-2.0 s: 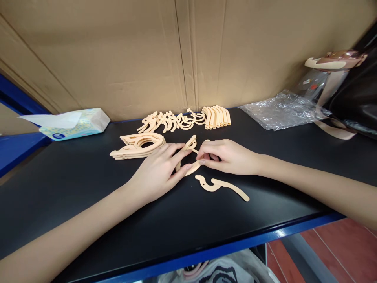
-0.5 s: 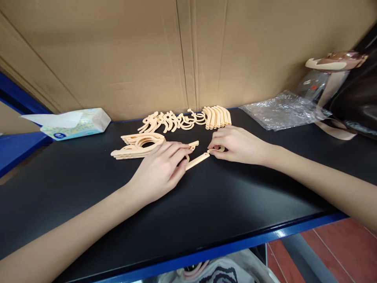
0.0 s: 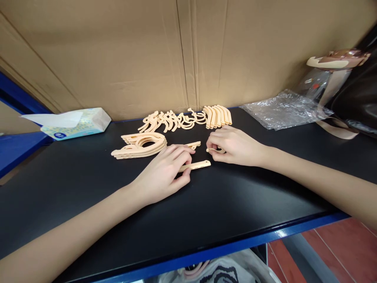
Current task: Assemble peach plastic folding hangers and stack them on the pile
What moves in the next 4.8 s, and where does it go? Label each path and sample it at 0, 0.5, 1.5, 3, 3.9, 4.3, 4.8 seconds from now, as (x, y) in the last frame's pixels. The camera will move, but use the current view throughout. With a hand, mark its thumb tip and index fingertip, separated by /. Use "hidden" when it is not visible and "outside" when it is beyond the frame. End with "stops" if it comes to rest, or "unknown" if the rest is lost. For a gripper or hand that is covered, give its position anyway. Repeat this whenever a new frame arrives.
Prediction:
peach hooked hanger clip: (214, 150) (206, 146) (209, 150) hidden hidden hidden (213, 162)
left hand: (189, 168)/(187, 173) (190, 176)/(188, 175) (193, 164)/(186, 168) (193, 166)/(191, 166) (192, 167)/(192, 167) (193, 168)/(194, 165) (194, 167)/(188, 172)
right hand: (211, 151)/(214, 154) (207, 147)/(210, 150) (209, 153)/(214, 159) (204, 160)/(213, 158) (205, 162)/(214, 158) (205, 162)/(214, 160) (206, 164)/(214, 163)

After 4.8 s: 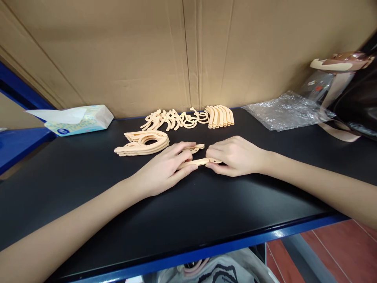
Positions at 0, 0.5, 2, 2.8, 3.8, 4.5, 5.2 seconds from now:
peach hooked hanger clip: (214, 161) (217, 152) (210, 149) (215, 156) (215, 155) (215, 156) (209, 152)
left hand: (196, 165)/(190, 170) (188, 160)/(195, 161) (193, 166)/(187, 160) (194, 166)/(187, 157) (195, 166)/(188, 157) stops
right hand: (208, 163)/(215, 162) (216, 155)/(217, 158) (226, 143)/(220, 154) (212, 171)/(212, 163) (211, 167)/(213, 160) (212, 169)/(210, 163) (212, 159)/(210, 151)

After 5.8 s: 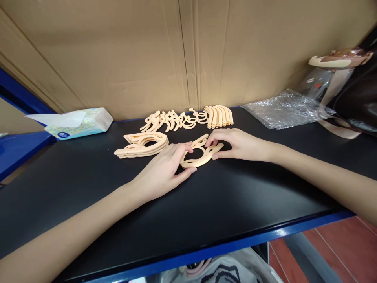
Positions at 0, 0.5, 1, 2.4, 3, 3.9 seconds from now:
peach hooked hanger clip: (207, 153) (204, 156) (204, 157) (196, 156) (191, 161) (189, 168)
left hand: (195, 168)/(193, 155) (173, 155)/(188, 151) (184, 154)/(190, 151) (193, 163)/(193, 149) (199, 172)/(194, 148) (198, 177)/(197, 146)
right hand: (212, 159)/(209, 150) (212, 157)/(209, 148) (212, 151)/(209, 143) (206, 156)/(208, 148) (207, 180)/(197, 149) (207, 169)/(198, 136)

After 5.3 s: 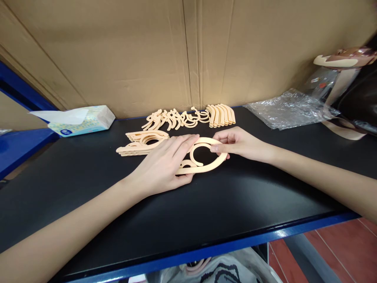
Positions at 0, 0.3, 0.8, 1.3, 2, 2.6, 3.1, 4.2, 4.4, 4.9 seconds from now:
peach plastic folding hanger: (201, 156) (201, 156) (201, 157) (201, 157) (201, 157) (200, 158) (196, 161) (147, 130) (142, 132) (146, 135)
left hand: (190, 168)/(198, 139) (185, 167)/(197, 139) (189, 168)/(199, 139) (190, 168)/(198, 140) (195, 171)/(198, 139) (196, 172)/(198, 140) (201, 178)/(200, 142) (154, 140)/(154, 120) (149, 140)/(148, 121) (149, 146)/(152, 125)
right hand: (209, 155)/(216, 154) (209, 155)/(216, 154) (208, 154)/(215, 154) (208, 157)/(216, 155) (208, 157)/(215, 155) (207, 158)/(213, 156) (205, 161)/(209, 162) (216, 155)/(210, 148) (217, 154)/(209, 147) (220, 153)/(209, 147)

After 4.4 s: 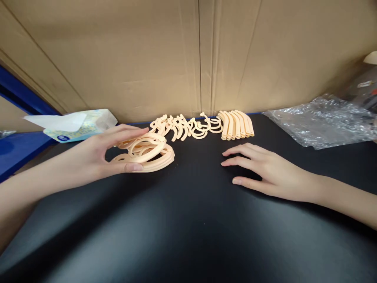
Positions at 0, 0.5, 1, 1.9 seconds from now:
left hand: (148, 161)/(149, 131) (148, 165)/(154, 137) stops

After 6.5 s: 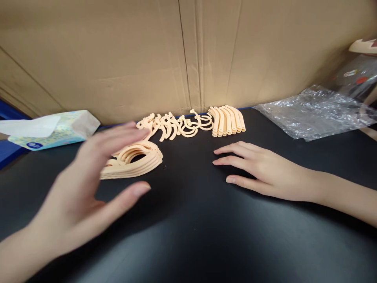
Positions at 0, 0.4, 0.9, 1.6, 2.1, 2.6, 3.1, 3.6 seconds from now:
pair of curved peach hanger arms: (239, 117) (239, 117) (239, 117) (239, 117) (239, 117) (242, 118) (249, 115) (252, 115)
left hand: (145, 174)/(144, 132) (178, 207)/(196, 181) (208, 188)/(212, 160) (200, 190)/(213, 161) (201, 190)/(213, 161) (200, 190)/(213, 161) (201, 187)/(212, 160) (198, 189)/(210, 162)
right hand: (230, 179)/(215, 166) (228, 178)/(214, 165) (232, 128)/(227, 129) (238, 114)/(233, 117) (241, 113)/(236, 116) (242, 114)/(240, 118) (249, 114)/(248, 111) (256, 113)/(256, 109)

